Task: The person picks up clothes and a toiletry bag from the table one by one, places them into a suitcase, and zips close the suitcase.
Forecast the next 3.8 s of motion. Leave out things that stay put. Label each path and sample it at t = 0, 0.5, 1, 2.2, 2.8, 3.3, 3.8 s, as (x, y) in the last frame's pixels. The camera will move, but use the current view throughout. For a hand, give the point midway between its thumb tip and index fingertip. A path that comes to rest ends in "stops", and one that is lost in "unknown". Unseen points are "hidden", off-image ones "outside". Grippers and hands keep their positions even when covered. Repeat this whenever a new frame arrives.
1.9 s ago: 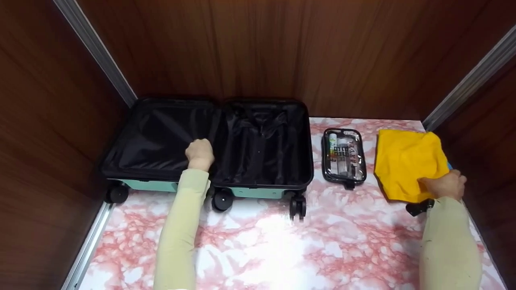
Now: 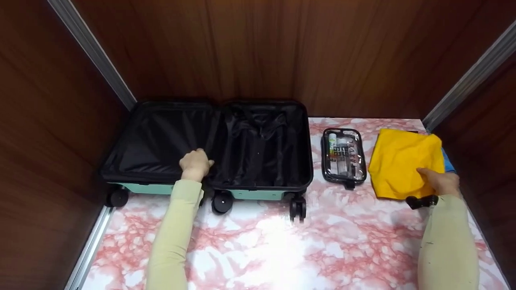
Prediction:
yellow folded garment: (406, 164) (406, 163) (406, 163) (408, 151) (407, 146) (400, 141) (393, 136)

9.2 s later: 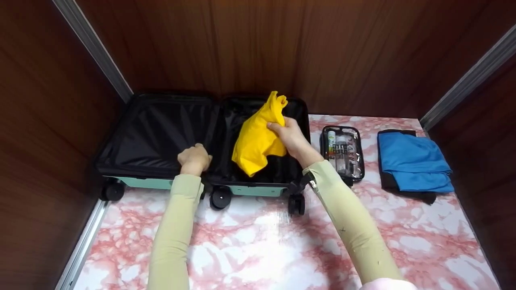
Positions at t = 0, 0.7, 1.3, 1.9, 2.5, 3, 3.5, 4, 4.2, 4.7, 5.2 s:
yellow folded garment: (259, 137) (249, 136) (239, 131) (243, 144) stops
right hand: (271, 121) (258, 121) (255, 126) (260, 143) (270, 141) (266, 155) (265, 152) (268, 138) (270, 134) (279, 120) (297, 110)

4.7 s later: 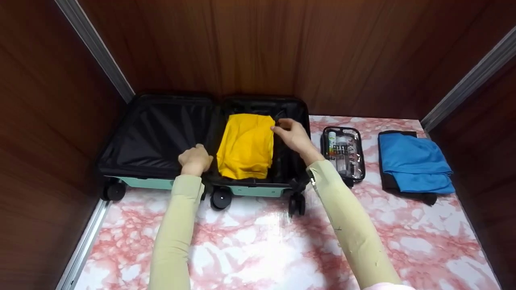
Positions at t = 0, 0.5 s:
right hand: (279, 121) (298, 111)

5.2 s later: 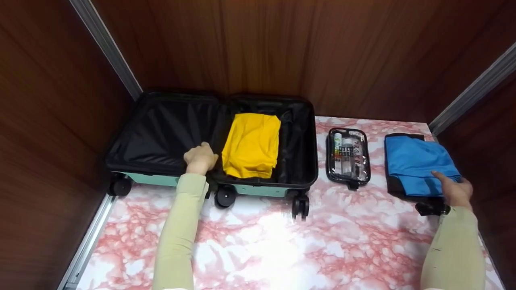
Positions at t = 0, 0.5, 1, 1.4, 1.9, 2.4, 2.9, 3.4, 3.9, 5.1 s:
right hand: (452, 172) (446, 169) (443, 171) (444, 172) (441, 173) (443, 174) (442, 164) (429, 154) (450, 166) (446, 181)

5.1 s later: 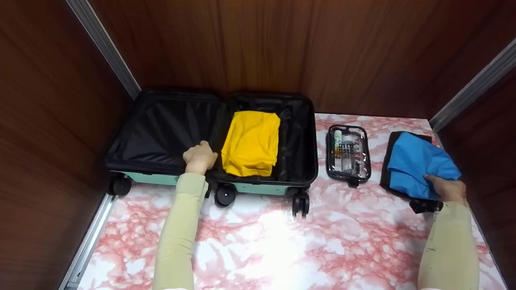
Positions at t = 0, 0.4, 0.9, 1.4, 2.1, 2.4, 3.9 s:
blue folded garment: (420, 165) (419, 164) (423, 161) (420, 163) (422, 159) (424, 155) (424, 130)
right hand: (447, 178) (444, 176) (454, 165) (448, 175) (443, 161) (439, 153) (438, 130)

